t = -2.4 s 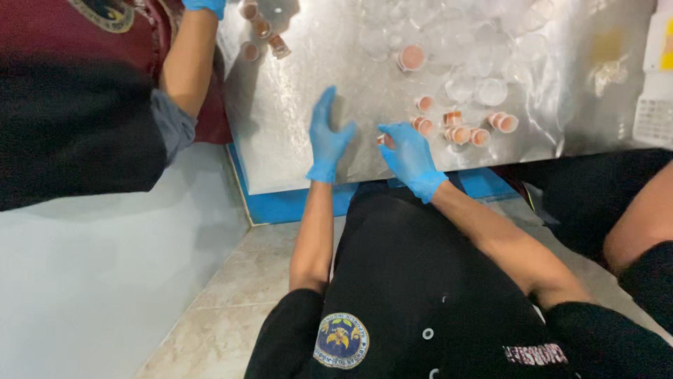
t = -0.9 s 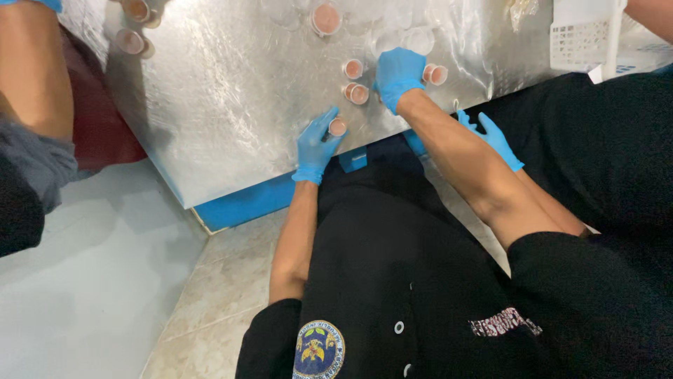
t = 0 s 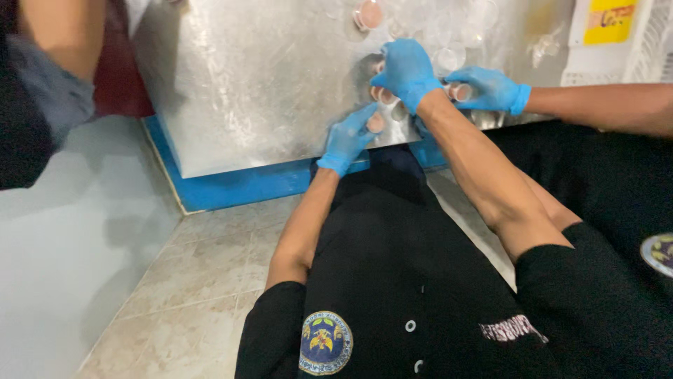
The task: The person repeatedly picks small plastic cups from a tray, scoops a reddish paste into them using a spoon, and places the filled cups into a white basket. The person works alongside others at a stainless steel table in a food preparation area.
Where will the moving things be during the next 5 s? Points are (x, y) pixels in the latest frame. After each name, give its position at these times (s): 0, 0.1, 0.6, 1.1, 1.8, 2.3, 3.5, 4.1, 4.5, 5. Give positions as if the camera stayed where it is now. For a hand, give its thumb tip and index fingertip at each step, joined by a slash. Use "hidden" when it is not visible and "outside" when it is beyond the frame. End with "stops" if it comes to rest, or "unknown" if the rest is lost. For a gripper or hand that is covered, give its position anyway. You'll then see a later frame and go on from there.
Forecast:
small plastic cup of red sauce: (375, 123) (374, 125) (385, 118) (397, 111) (397, 111) hidden (379, 119) (369, 110) stops
left hand: (379, 129)/(376, 101) (376, 136)/(371, 103) (225, 37)/(160, 12) (216, 3)/outside (250, 92)/(207, 71) (254, 102)/(217, 74) (371, 123)/(360, 95) (354, 125)/(336, 99) (321, 137)/(307, 124) (321, 138)/(308, 123)
right hand: (375, 79)/(387, 62) (366, 76)/(380, 51) (218, 3)/outside (274, 42)/(256, 8) (295, 97)/(290, 85) (361, 85)/(365, 67) (392, 149)/(391, 140) (392, 140)/(405, 110) (390, 142)/(407, 104) (391, 141)/(411, 101)

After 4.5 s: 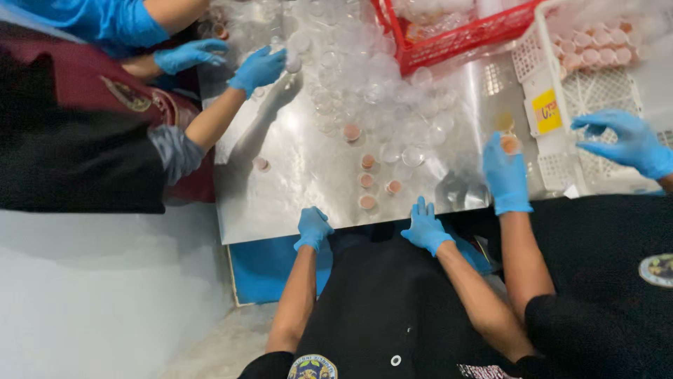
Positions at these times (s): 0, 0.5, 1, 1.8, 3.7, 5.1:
left hand: (337, 228)/(326, 217) (338, 228)/(326, 216) (337, 229)/(327, 216) (337, 227)/(329, 213) (290, 138)/(295, 125) (326, 223)/(315, 218)

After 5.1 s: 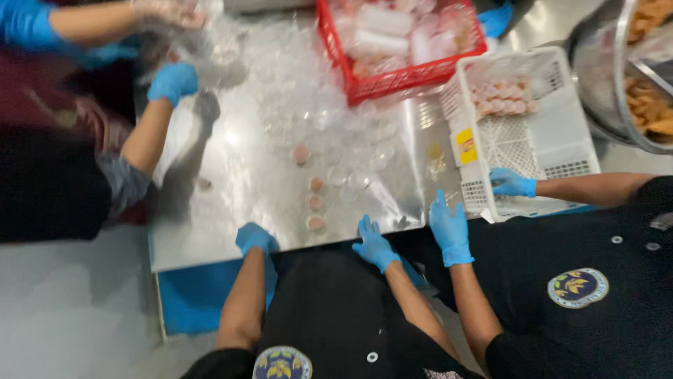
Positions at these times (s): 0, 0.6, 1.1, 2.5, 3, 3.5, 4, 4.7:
small plastic cup of red sauce: (203, 184) (203, 184) (203, 184) (274, 236) (273, 235) (388, 214) (391, 208) (391, 208)
small plastic cup of red sauce: hidden hidden hidden hidden (227, 167) (227, 167) (254, 221) (270, 233)
left hand: (273, 244)/(262, 238) (283, 242)/(273, 239) (284, 247)/(280, 241) (282, 232)/(279, 205) (284, 240)/(277, 205) (253, 183)/(213, 170) (266, 214)/(257, 203) (276, 239)/(270, 224)
right hand: (347, 246)/(356, 213) (350, 221)/(358, 208) (293, 245)/(295, 231) (269, 234)/(271, 219) (281, 235)/(275, 228) (380, 213)/(396, 194) (267, 212)/(275, 200) (275, 233)/(283, 235)

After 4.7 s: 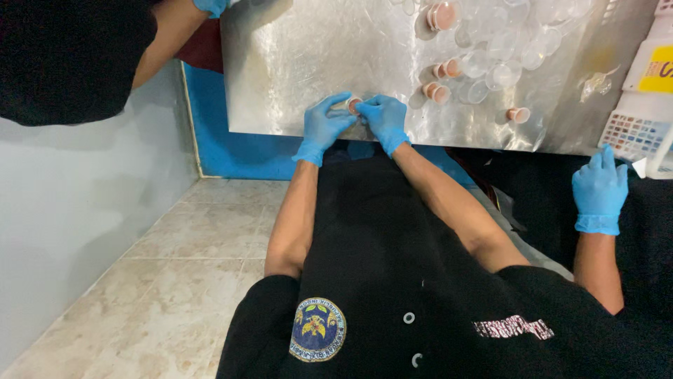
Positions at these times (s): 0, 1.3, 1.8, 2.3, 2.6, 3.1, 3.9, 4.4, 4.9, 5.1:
small plastic cup of red sauce: (355, 105) (379, 111) (466, 116) (476, 114) hidden hidden hidden hidden hidden hidden
small plastic cup of red sauce: outside outside (342, 39) (361, 108) (362, 110) (365, 116) (358, 134) (368, 127) (503, 123) (526, 119)
small plastic cup of red sauce: hidden hidden hidden hidden hidden hidden hidden hidden (354, 48) (366, 81)
left hand: (356, 113)/(353, 92) (373, 94)/(374, 80) outside (349, 121)/(355, 97) (356, 120)/(362, 103) (355, 125)/(351, 107) (349, 132)/(346, 127) (363, 126)/(358, 118) (351, 50)/(338, 15) (368, 88)/(368, 59)
right hand: (354, 104)/(361, 108) (378, 109)/(379, 101) (463, 127)/(465, 124) (357, 129)/(347, 113) (363, 127)/(354, 115) (358, 114)/(362, 101) (357, 129)/(356, 129) (363, 122)/(364, 114) (506, 118)/(502, 120) (459, 130)/(452, 129)

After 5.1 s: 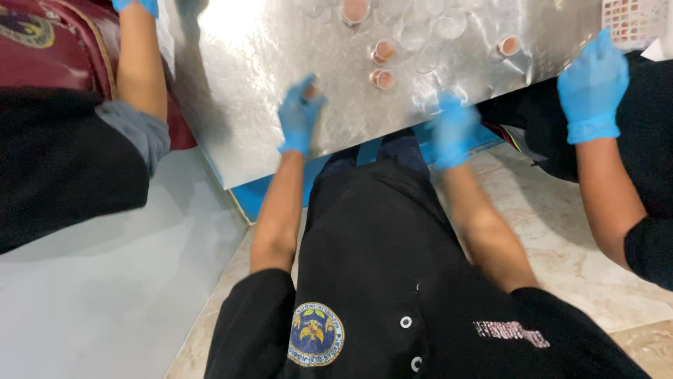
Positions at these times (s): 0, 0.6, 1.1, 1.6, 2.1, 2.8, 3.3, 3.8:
small plastic cup of red sauce: (310, 93) (409, 112) (473, 66) (473, 66) hidden hidden hidden hidden
small plastic cup of red sauce: hidden hidden hidden (205, 31) (205, 31) (367, 132) (383, 121) (442, 78)
left hand: (329, 94)/(316, 69) (407, 129)/(413, 95) (259, 73)/(243, 55) (257, 59)/(261, 51) (288, 94)/(262, 75) (364, 127)/(361, 118) (386, 114)/(378, 110) (348, 101)/(350, 98)
right hand: (440, 91)/(433, 93) (412, 103)/(409, 94) (349, 129)/(343, 122) (307, 114)/(303, 83) (295, 37)/(270, 15) (361, 122)/(359, 114) (382, 112)/(388, 108) (449, 74)/(449, 71)

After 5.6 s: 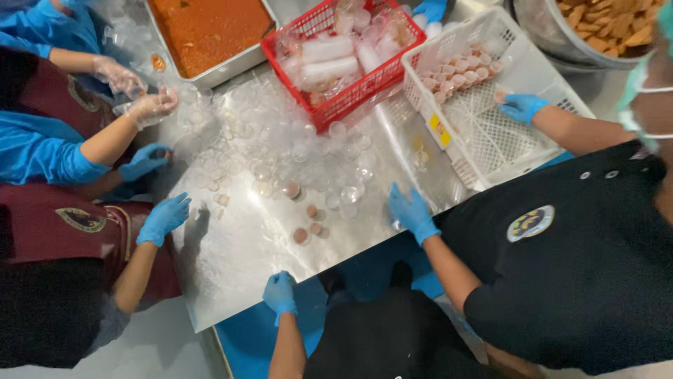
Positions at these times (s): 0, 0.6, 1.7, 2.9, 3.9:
left hand: (284, 266)/(287, 272) (370, 308)/(366, 324) (295, 290)/(291, 287) (252, 266)/(251, 269) (236, 268)/(231, 268)
right hand: (406, 186)/(388, 174) (362, 220)/(349, 218) (328, 232)/(323, 225) (162, 146)/(162, 118) (301, 267)/(301, 258)

